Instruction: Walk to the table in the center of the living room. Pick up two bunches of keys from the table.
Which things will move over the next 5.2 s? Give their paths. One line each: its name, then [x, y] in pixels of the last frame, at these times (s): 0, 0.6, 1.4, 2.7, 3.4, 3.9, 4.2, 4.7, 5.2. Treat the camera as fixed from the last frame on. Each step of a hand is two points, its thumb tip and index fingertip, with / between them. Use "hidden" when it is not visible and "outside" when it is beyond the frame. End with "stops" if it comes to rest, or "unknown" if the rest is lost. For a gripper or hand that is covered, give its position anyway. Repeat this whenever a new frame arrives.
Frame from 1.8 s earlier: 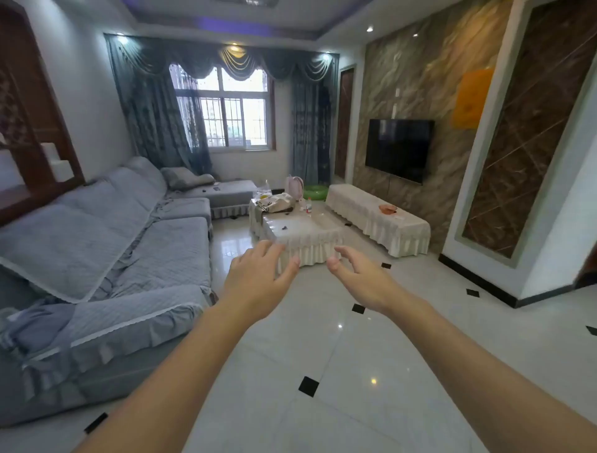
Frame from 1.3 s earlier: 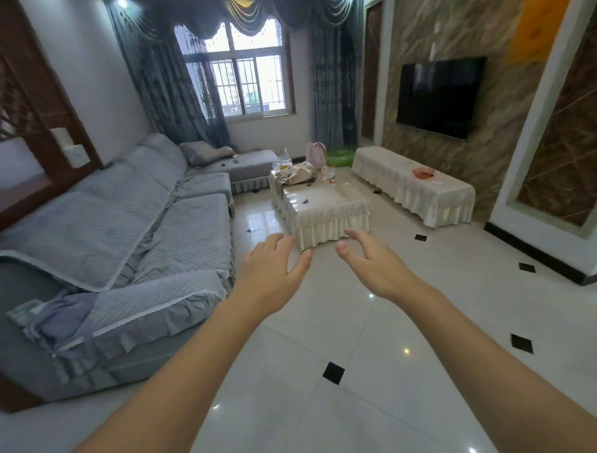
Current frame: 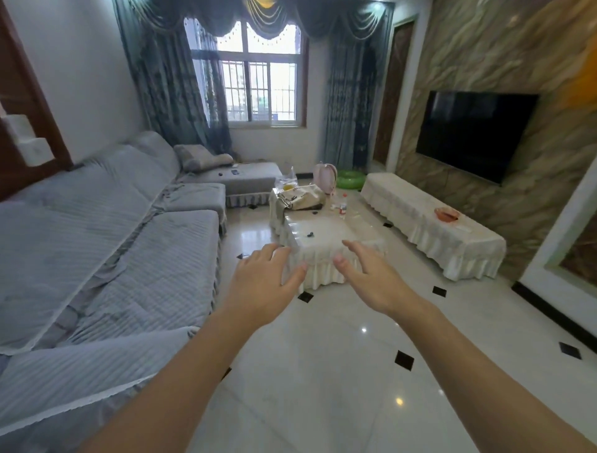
left hand: [303, 263]/[289, 248] [316, 203]/[304, 199] [290, 175]/[285, 175] [295, 160]/[292, 161] [307, 173]/[307, 174] [309, 179]/[308, 181] [310, 186]/[310, 188] [307, 184]/[311, 188] [304, 203]/[308, 206]
right hand: [336, 252]/[343, 236] [331, 198]/[330, 195] [300, 171]/[303, 170] [302, 159]/[304, 161] [314, 172]/[317, 176] [315, 179]/[318, 185] [319, 185]/[322, 191] [316, 188]/[320, 194] [313, 209]/[317, 213]

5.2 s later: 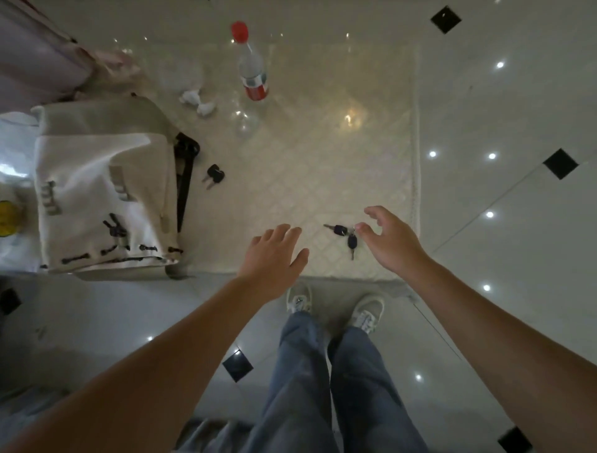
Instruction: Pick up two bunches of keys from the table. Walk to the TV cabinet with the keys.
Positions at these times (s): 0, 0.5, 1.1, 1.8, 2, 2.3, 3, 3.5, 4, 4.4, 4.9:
bunch of black-headed keys: [346, 236] [345, 235] [335, 229] [266, 199] [259, 201] [261, 203] [266, 216] [289, 231] [448, 277] hidden hidden
bunch of black-headed keys: [214, 175] [214, 175] [214, 175] [214, 175] [214, 175] [220, 178] [227, 207] [254, 222] [397, 291] hidden hidden
left hand: [306, 248]/[298, 227] [300, 256]/[293, 241] [290, 244]/[283, 226] [228, 197]/[217, 181] [218, 184]/[210, 170] [212, 176]/[213, 171] [219, 202]/[218, 203] [245, 221]/[244, 219] [402, 306]/[397, 318] unknown
right hand: [360, 221]/[365, 208] [340, 243]/[344, 230] [335, 234]/[336, 234] [264, 195]/[265, 196] [256, 195]/[257, 197] [255, 196]/[256, 198] [265, 215]/[266, 217] [287, 228]/[289, 228] [525, 303]/[521, 310] unknown

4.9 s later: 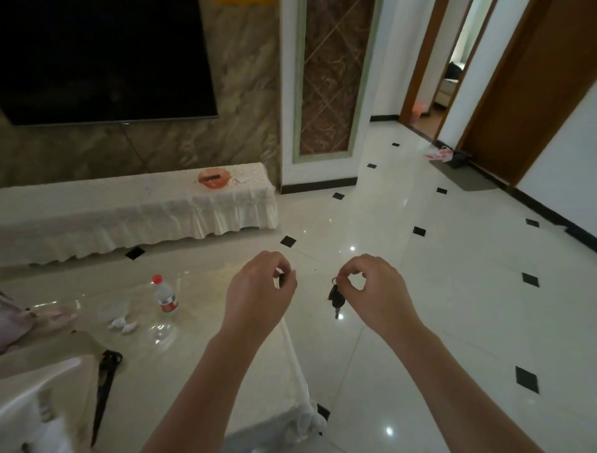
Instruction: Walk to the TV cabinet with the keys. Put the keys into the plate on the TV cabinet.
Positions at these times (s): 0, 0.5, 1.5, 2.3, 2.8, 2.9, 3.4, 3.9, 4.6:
bunch of black-headed keys: [336, 297] [375, 261] [434, 191] [371, 138] [345, 118] [334, 118] [288, 108] [252, 113] [225, 108]
bunch of black-headed keys: [282, 279] [307, 250] [403, 189] [346, 136] [331, 120] [322, 122] [272, 112] [236, 114] [215, 109]
left hand: [291, 274]/[286, 278] [314, 247]/[311, 246] [403, 179]/[403, 179] [352, 131]/[352, 131] [331, 116]/[331, 115] [321, 115]/[322, 114] [276, 109]/[276, 106] [239, 110]/[239, 108] [212, 104]/[212, 103]
right hand: [340, 277]/[340, 280] [378, 245]/[379, 247] [435, 182]/[436, 184] [371, 130]/[372, 131] [343, 116]/[344, 116] [332, 117]/[334, 116] [286, 105]/[288, 103] [249, 108]/[249, 108] [221, 104]/[221, 104]

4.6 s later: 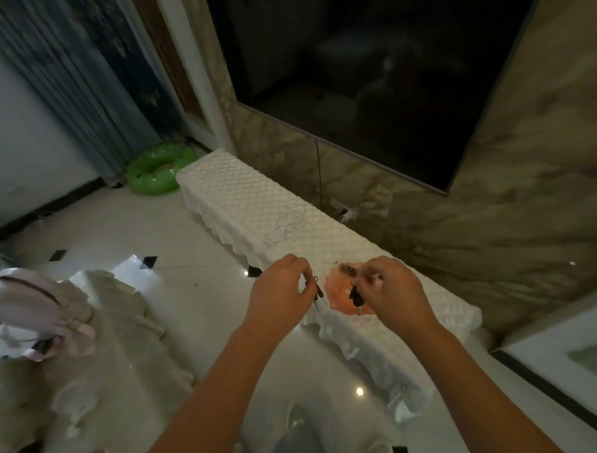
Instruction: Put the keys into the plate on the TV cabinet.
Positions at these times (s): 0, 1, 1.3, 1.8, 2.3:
bunch of black-headed keys: [356, 296] [362, 258] [357, 281] [358, 291] [358, 290]
bunch of black-headed keys: [317, 290] [335, 276] [338, 274] [345, 283] [346, 282]
left hand: [312, 279]/[308, 282] [336, 250]/[334, 250] [336, 270]/[334, 270] [347, 282]/[345, 282] [349, 281]/[349, 278]
right hand: [354, 276]/[355, 277] [368, 255]/[368, 257] [360, 280]/[360, 281] [360, 291]/[361, 291] [362, 290]/[363, 290]

